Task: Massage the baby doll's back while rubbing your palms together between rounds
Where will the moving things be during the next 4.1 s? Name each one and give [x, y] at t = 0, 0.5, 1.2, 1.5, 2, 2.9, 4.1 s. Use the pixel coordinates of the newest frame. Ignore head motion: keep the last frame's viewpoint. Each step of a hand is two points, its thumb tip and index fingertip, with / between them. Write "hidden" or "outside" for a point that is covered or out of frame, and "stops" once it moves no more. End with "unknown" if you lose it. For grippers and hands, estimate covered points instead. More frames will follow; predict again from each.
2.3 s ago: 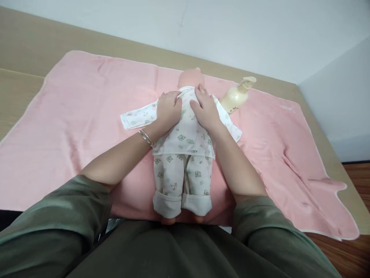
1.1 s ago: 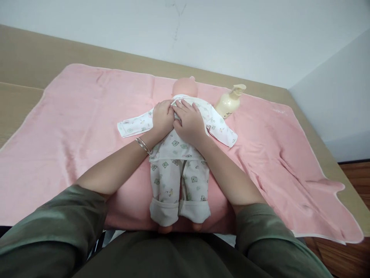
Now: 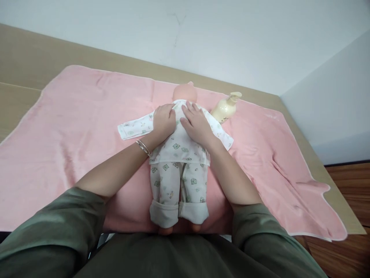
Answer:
left hand: [171, 110]/[177, 106] [173, 109]/[178, 106] [172, 109]/[176, 105] [172, 109]/[178, 106] [178, 113]/[182, 108] stops
right hand: [180, 120]/[180, 106] [188, 114]/[189, 106] [183, 124]/[189, 110] [181, 124]/[178, 109] [191, 112]/[196, 106] [186, 117]/[187, 114] [186, 117]/[186, 119]

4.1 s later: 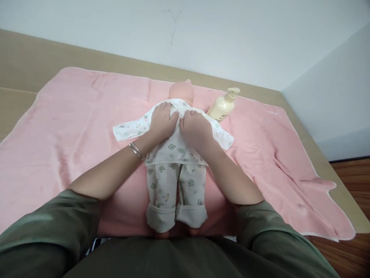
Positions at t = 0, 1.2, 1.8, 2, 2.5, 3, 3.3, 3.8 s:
left hand: [175, 111]/[174, 105] [176, 112]/[172, 105] [177, 115]/[177, 108] [173, 110]/[173, 113] [175, 113]/[176, 113] [178, 119]/[177, 117] [174, 111]/[175, 115] [176, 110]/[177, 113]
right hand: [183, 116]/[184, 117] [184, 112]/[187, 103] [184, 113]/[189, 104] [182, 118]/[186, 108] [183, 116]/[188, 112] [183, 113]/[188, 107] [182, 118]/[186, 116] [183, 117]/[186, 109]

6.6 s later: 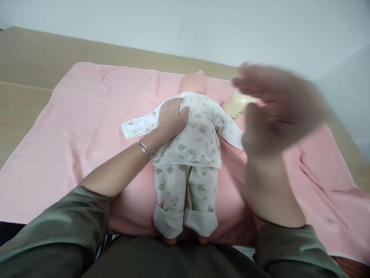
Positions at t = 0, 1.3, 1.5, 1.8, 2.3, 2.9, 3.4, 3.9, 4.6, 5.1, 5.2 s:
left hand: [185, 106]/[185, 101] [192, 107]/[194, 107] [187, 105]/[187, 99] [185, 105]/[185, 105] [181, 102]/[184, 104] [181, 107]/[183, 105] [190, 118]/[190, 108] [184, 107]/[184, 98] [189, 115]/[188, 103] [188, 115]/[188, 104] [186, 114]/[188, 108]
right hand: [232, 102]/[213, 82] [193, 112]/[190, 99] [196, 106]/[196, 99] [189, 116]/[191, 102] [186, 116]/[186, 103] [187, 126]/[188, 107] [194, 111]/[200, 98] [192, 113]/[195, 99] [193, 112]/[198, 97] [192, 111]/[193, 97] [191, 113]/[193, 98]

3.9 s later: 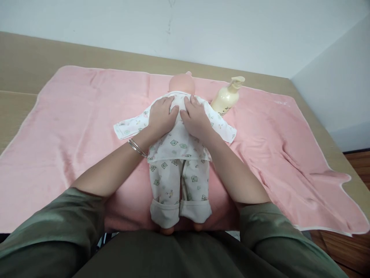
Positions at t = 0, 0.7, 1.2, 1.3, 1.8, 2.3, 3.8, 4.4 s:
left hand: [175, 105]/[175, 97] [180, 112]/[178, 102] [179, 112]/[178, 103] [176, 112]/[178, 106] [178, 111]/[178, 100] [177, 113]/[180, 108] [168, 95]/[171, 82] [173, 99]/[179, 91]
right hand: [183, 111]/[184, 97] [184, 110]/[187, 96] [183, 109]/[183, 96] [181, 111]/[182, 97] [183, 108]/[189, 96] [180, 125]/[180, 104] [185, 107]/[183, 90] [176, 114]/[176, 99]

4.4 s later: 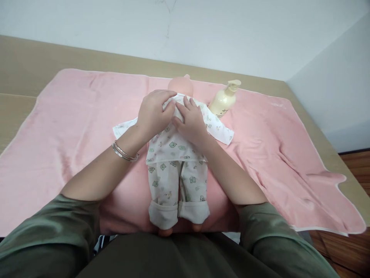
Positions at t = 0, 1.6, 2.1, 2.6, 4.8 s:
left hand: [171, 101]/[178, 94] [212, 59]/[216, 65] [215, 57]/[223, 69] [186, 61]/[182, 61] unknown
right hand: [174, 116]/[174, 101] [220, 82]/[235, 57] [217, 77]/[216, 71] [218, 78]/[213, 79] [113, 192]/[118, 97]

